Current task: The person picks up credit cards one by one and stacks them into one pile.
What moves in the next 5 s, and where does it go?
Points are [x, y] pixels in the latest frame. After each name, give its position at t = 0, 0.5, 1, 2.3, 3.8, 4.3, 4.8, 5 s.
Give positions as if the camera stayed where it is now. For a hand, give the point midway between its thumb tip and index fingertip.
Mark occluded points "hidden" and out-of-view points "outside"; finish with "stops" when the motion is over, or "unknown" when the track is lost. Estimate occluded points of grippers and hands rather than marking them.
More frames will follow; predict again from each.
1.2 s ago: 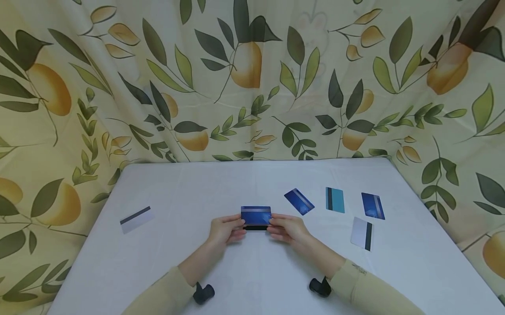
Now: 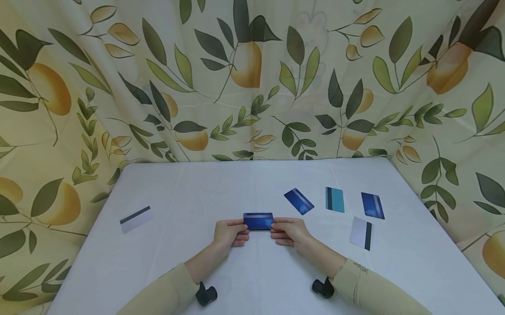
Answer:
left hand: [255, 224] [254, 224] [254, 224] [253, 224] [183, 214] [150, 212] [134, 212] [130, 213]
right hand: [281, 222] [281, 222] [279, 224] [280, 224] [248, 205] [226, 205] [209, 205] [204, 205]

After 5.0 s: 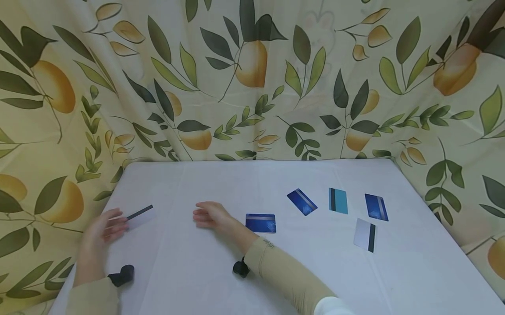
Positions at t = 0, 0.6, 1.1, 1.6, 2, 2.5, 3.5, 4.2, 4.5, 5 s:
white card with black stripe: [140, 217] [140, 217] [140, 217] [140, 217] [144, 215] [148, 215] [151, 215] [153, 216] stops
left hand: [133, 211] [124, 208] [124, 208] [127, 207] [132, 206] [137, 207] [138, 211] [140, 212] [141, 213] [146, 216]
right hand: [207, 205] [198, 199] [190, 199] [187, 199] [184, 200] [183, 201] [185, 202] [188, 200] stops

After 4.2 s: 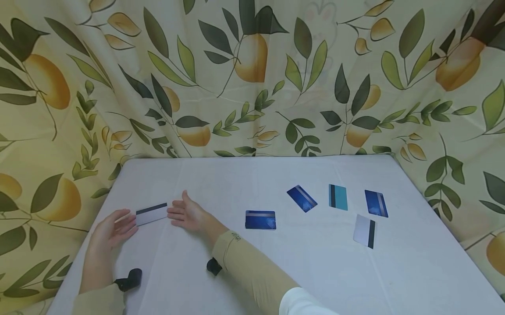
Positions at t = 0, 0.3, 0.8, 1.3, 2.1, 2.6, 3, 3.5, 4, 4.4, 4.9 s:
white card with black stripe: [151, 214] [153, 215] [154, 216] [156, 215] [161, 211] [167, 206] [173, 205] [182, 202] [193, 203] [204, 204] [220, 205]
left hand: [138, 210] [139, 211] [145, 214] [150, 218] [153, 213] [160, 209] [166, 207] [175, 206] [186, 206] [198, 206] [215, 207]
right hand: [187, 197] [188, 196] [189, 198] [188, 200] [190, 201] [192, 202] [197, 201] [207, 199] [218, 201] [229, 203] [245, 204]

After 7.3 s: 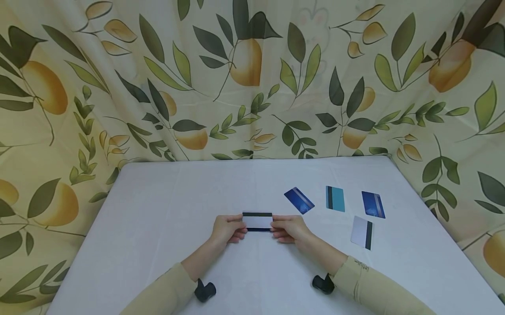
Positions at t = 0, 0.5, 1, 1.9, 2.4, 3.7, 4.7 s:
left hand: [254, 220] [254, 220] [253, 222] [254, 221] [253, 222] [256, 217] [294, 202]
right hand: [280, 221] [281, 222] [280, 223] [280, 224] [280, 224] [290, 215] [320, 187]

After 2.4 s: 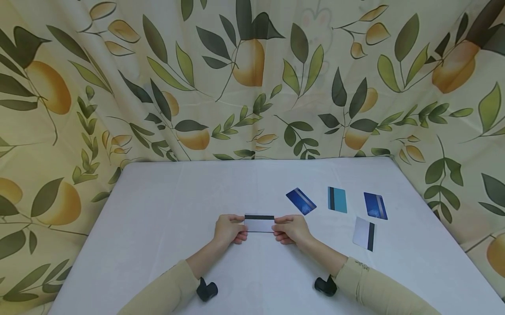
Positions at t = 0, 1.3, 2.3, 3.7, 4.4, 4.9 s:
left hand: [255, 223] [258, 218] [296, 202] [298, 203] [299, 207] [303, 206]
right hand: [282, 225] [292, 215] [322, 188] [328, 193] stops

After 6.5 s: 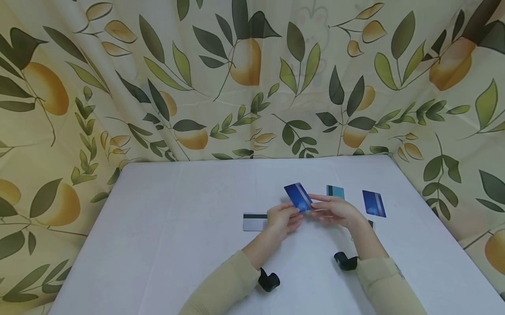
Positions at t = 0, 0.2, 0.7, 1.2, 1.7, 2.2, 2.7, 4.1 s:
blue card with silver stripe: [298, 197] [296, 198] [292, 202] [285, 211] [282, 217] [275, 206] [266, 199] [257, 218]
left hand: [306, 207] [304, 208] [289, 203] [279, 205] [276, 211] [269, 207] [261, 204] [254, 222]
right hand: [319, 200] [317, 201] [313, 203] [305, 209] [301, 212] [299, 198] [292, 200] [280, 219]

